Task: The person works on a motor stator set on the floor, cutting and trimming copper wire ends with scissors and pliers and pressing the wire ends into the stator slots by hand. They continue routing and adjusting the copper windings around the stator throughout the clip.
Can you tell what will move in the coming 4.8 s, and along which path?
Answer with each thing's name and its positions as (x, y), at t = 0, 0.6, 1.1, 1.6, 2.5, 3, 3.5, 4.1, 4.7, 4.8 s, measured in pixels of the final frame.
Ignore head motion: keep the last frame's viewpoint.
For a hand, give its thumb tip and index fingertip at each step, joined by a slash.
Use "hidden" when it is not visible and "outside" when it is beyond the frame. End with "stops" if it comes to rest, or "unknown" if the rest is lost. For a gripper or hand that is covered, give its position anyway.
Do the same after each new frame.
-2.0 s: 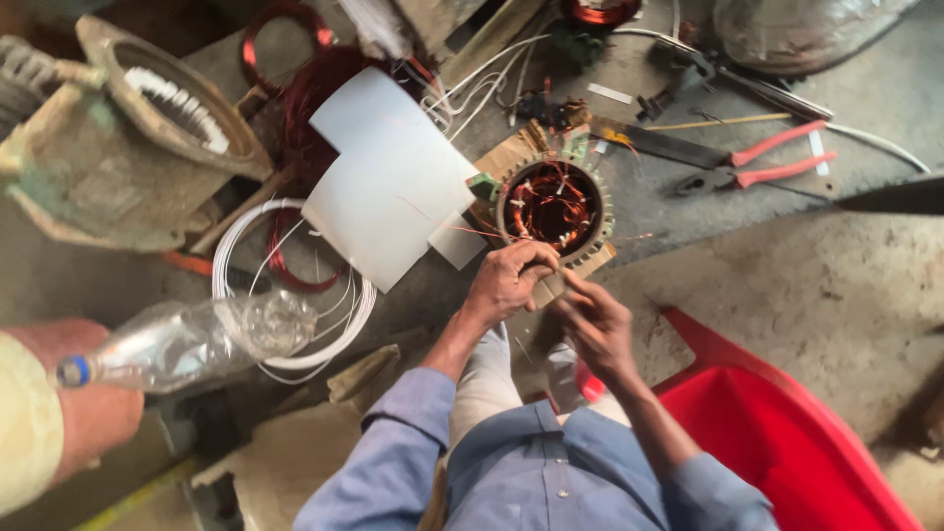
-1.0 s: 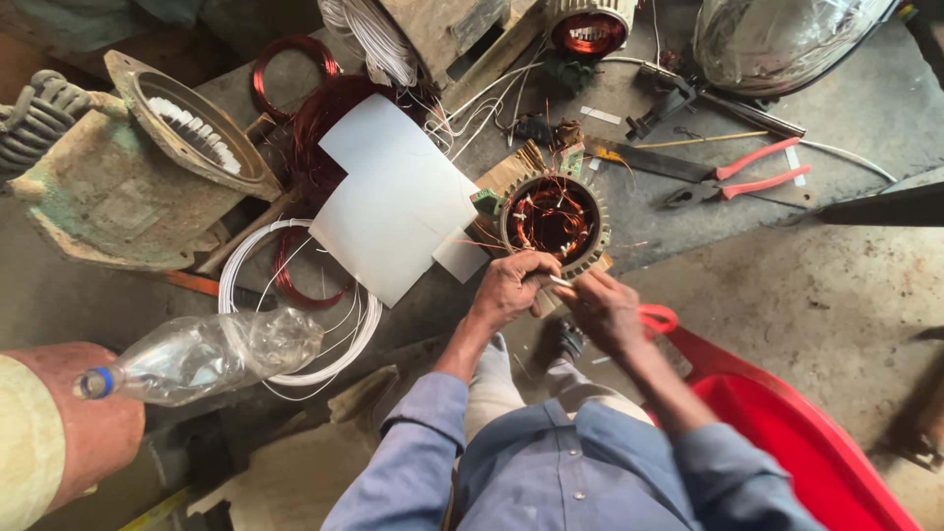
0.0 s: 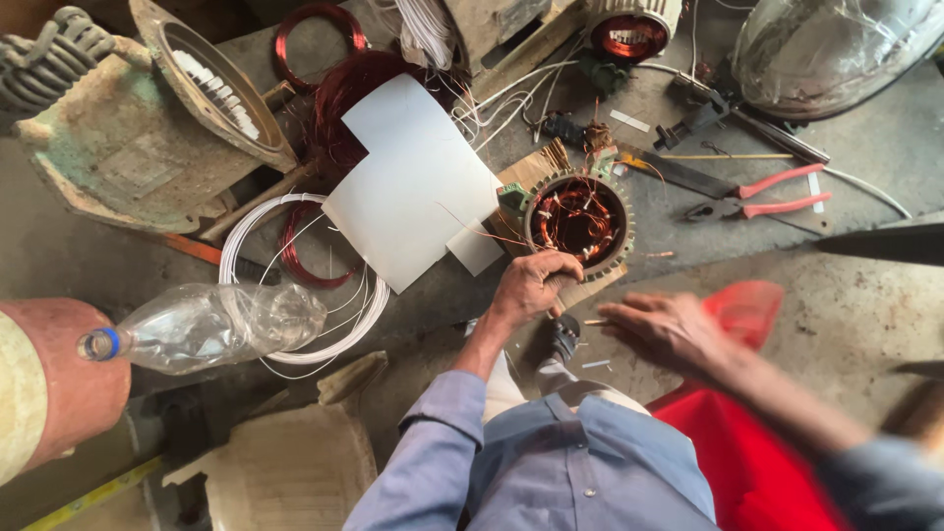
red-handled scissors: (708, 313) (579, 410) (571, 387) (671, 310) (695, 262) (549, 361) (644, 330) (628, 351) (625, 390) (608, 396)
right hand: (607, 331)/(614, 313) (591, 340)/(589, 324) (592, 313)/(579, 318) (579, 308)/(602, 296) (594, 321)/(603, 289) (575, 286)/(558, 301) (576, 289)/(595, 297) (565, 330)/(557, 296) (624, 307)/(612, 304) (619, 317)/(606, 316)

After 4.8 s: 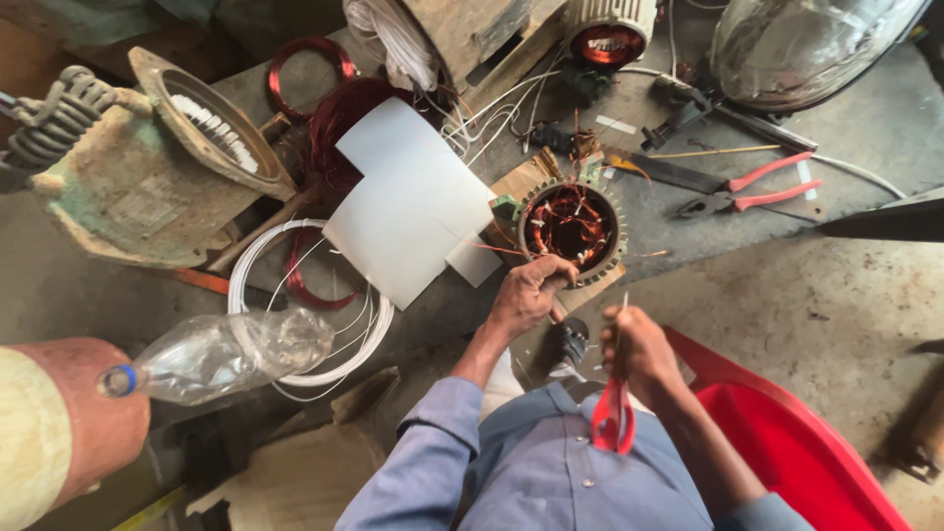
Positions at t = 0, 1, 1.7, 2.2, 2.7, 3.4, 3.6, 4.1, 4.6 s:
red-handled scissors: (615, 398) (646, 325) (697, 229) (653, 207) (694, 236) (601, 364) (623, 369) (676, 245) (678, 319)
right hand: (620, 319)/(607, 319) (569, 298)/(599, 308) (601, 317)/(610, 265) (582, 279)/(602, 256) (597, 304)/(617, 272) (579, 287)/(584, 308) (589, 289)/(592, 302) (579, 294)/(596, 273) (598, 316)/(594, 275)

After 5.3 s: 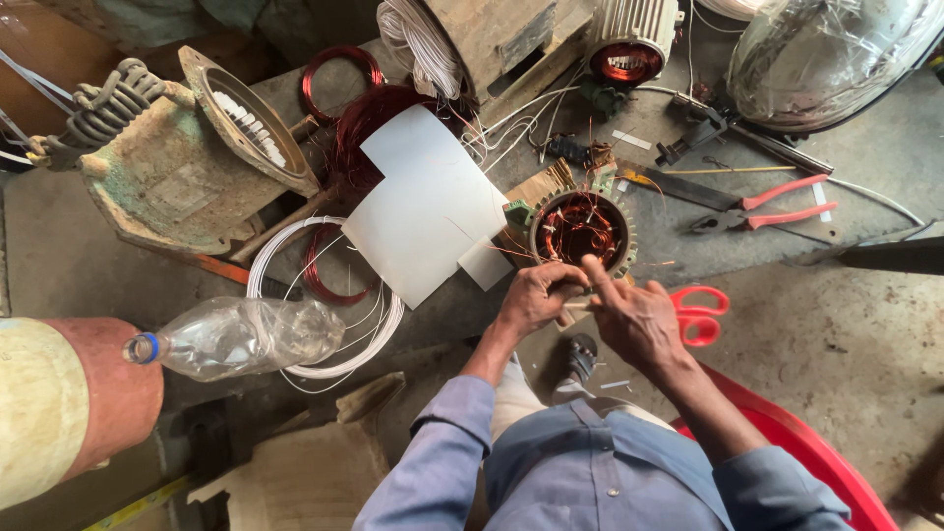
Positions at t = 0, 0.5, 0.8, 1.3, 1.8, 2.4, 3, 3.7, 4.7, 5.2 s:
red-handled scissors: (676, 313) (643, 376) (652, 365) (712, 280) (677, 215) (630, 394) (574, 387) (587, 392) (694, 256) (713, 293)
left hand: (581, 288)/(587, 281) (583, 283)/(588, 282) (579, 285)/(585, 280) (580, 288)/(587, 285) (579, 287)/(586, 285) (579, 292)/(587, 291) (577, 288)/(584, 283) (585, 294)/(588, 290) (571, 285)/(580, 278) (710, 389)/(711, 364)
right hand: (599, 304)/(589, 262) (610, 300)/(617, 297) (588, 287)/(594, 310) (610, 310)/(626, 292) (609, 306)/(609, 279) (594, 332)/(596, 291) (584, 326)/(587, 296) (599, 317)/(610, 296) (616, 324)/(628, 308) (696, 215)/(698, 239)

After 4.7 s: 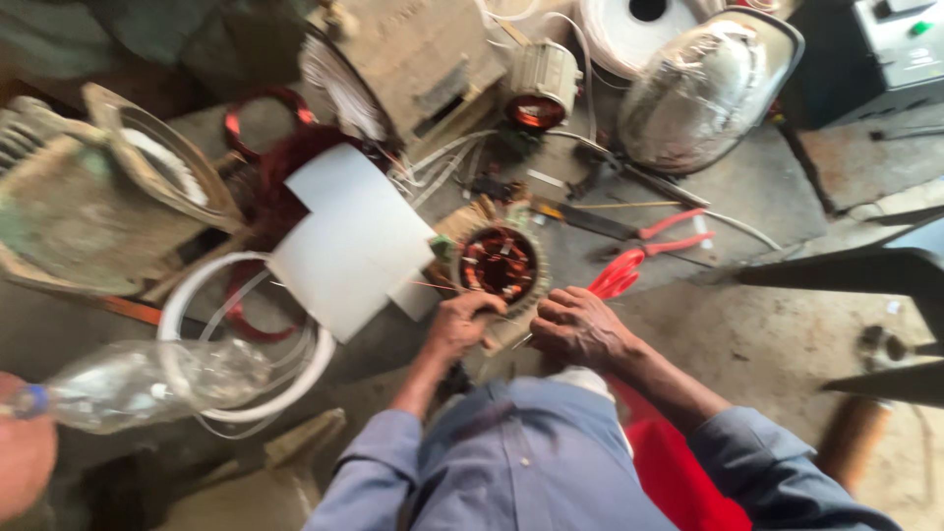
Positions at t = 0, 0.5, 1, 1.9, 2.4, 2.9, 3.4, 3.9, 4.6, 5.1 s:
red-handled scissors: (605, 283) (627, 316) (584, 282) (584, 282) (612, 274) (642, 303) (640, 288) (610, 248) stops
long white insulation sleeve: (740, 226) (740, 226) (718, 216) (626, 229) (622, 230) (616, 233) (624, 225) stops
short white sleeve piece: hidden hidden hidden hidden hidden hidden (599, 282) (559, 375) (553, 355) (623, 294)
left hand: (496, 314)/(504, 307) (607, 404)/(606, 381) (705, 401)/(707, 380) (598, 263)/(600, 262) (592, 266)/(590, 268) (592, 272)/(591, 269) (608, 283)/(609, 276) (555, 384)/(546, 375) (532, 370)/(529, 363) (543, 296)/(543, 296)
right hand: (537, 350)/(546, 333) (605, 246)/(608, 268) (688, 238)/(683, 214) (596, 267)/(591, 270) (619, 291)/(626, 272) (646, 318)/(632, 310) (635, 308)/(635, 281) (607, 342)/(588, 322) (568, 357)/(561, 349) (619, 296)/(617, 296)

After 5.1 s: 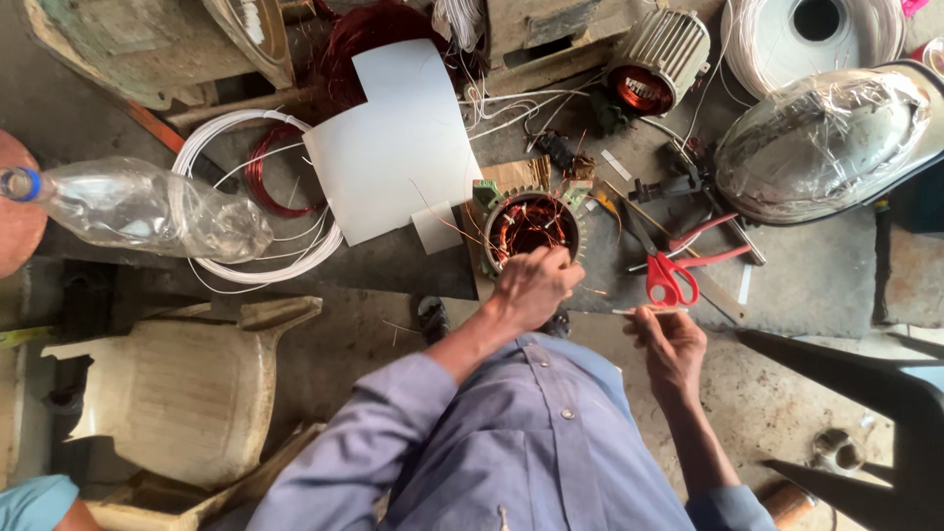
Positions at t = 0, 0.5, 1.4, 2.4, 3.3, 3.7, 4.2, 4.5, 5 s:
short white sleeve piece: (646, 311) (635, 295) (628, 282) (635, 273) (570, 264) (561, 267) (583, 262) (581, 266) (578, 274)
left hand: (569, 281)/(569, 281) (568, 282)/(566, 281) (571, 280)/(573, 277) (569, 279)/(570, 276) (525, 263)/(553, 246) (541, 268)/(553, 251) (568, 273)/(563, 269) (561, 271)/(559, 268) (571, 277)/(570, 274)
right hand: (642, 311)/(639, 310) (621, 293)/(626, 289) (614, 284)/(620, 280) (614, 278)/(621, 268) (554, 271)/(557, 259) (550, 276)/(554, 261) (584, 265)/(582, 261) (588, 267)/(586, 250) (590, 280)/(585, 274)

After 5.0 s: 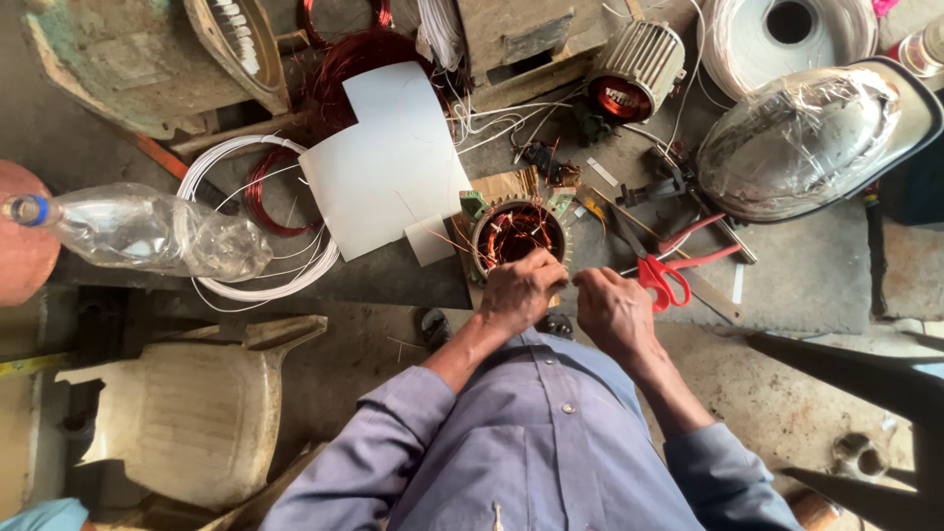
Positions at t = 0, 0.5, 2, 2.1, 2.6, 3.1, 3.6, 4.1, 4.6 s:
short white sleeve piece: (571, 280) (566, 283) (551, 309) (551, 308) (545, 310) (546, 313) (545, 316) (544, 317) (536, 317)
left hand: (564, 284)/(562, 281) (548, 281)/(546, 273) (544, 305)/(544, 304) (542, 305)/(543, 304) (532, 303)/(537, 303) (533, 310)/(542, 308) stops
right hand: (583, 287)/(577, 281) (573, 278)/(563, 278) (546, 321)/(552, 318) (547, 316)/(553, 315) (547, 312)/(548, 314) (553, 317)/(547, 318) (551, 318)/(548, 318) (547, 320)/(562, 311) (536, 322)/(542, 323)

